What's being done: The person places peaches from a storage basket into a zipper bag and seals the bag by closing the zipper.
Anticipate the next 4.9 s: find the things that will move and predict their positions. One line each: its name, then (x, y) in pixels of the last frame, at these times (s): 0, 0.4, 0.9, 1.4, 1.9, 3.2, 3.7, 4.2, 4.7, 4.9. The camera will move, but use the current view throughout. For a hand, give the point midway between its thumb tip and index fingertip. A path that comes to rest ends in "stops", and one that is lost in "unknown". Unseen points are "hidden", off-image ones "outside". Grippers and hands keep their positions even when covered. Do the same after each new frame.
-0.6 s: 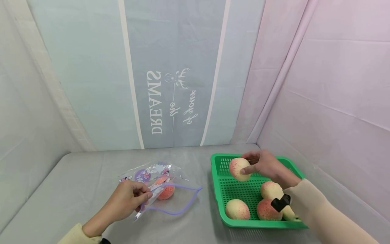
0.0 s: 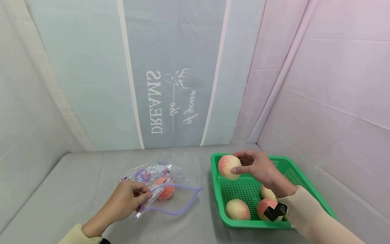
yellow and pink peach: (230, 167) (221, 171) (210, 179) (197, 186) (188, 194) (171, 206) (164, 205) (159, 200) (160, 196) (159, 197)
right hand: (235, 165) (226, 169) (216, 176) (202, 183) (192, 192) (172, 206) (166, 201) (161, 196) (161, 191) (161, 193)

